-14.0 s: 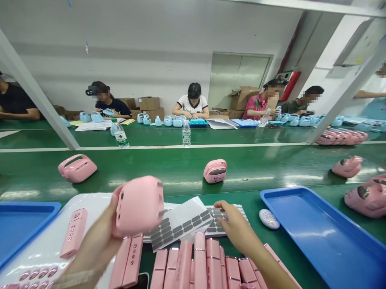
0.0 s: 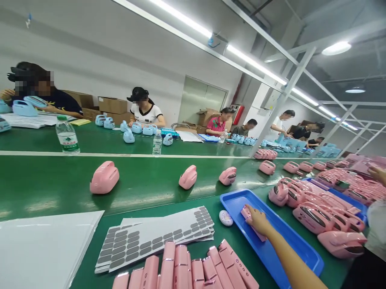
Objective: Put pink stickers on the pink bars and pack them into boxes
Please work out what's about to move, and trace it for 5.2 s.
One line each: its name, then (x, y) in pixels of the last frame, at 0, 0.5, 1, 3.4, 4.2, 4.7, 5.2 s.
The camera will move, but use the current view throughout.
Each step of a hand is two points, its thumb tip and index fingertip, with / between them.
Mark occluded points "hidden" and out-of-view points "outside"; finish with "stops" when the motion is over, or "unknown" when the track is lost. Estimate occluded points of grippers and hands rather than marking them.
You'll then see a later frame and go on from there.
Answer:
bunch of pink bars: (254, 222) (257, 204) (257, 204) (257, 204) (257, 204) (255, 201) (259, 201)
right hand: (248, 217)/(246, 206) (212, 196)/(216, 187) outside (243, 212)/(244, 199) (253, 203)/(258, 201) (257, 203)/(263, 202) (246, 212)/(245, 207)

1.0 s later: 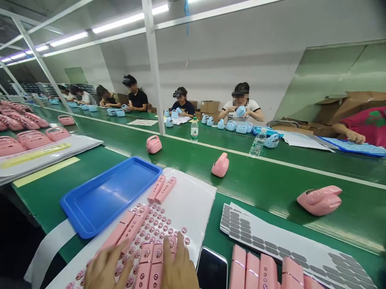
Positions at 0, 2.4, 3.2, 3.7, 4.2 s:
bunch of pink bars: (157, 263) outside outside outside outside
bunch of pink bars: (124, 233) hidden hidden outside outside
right hand: (162, 267)/(164, 238) outside outside outside outside

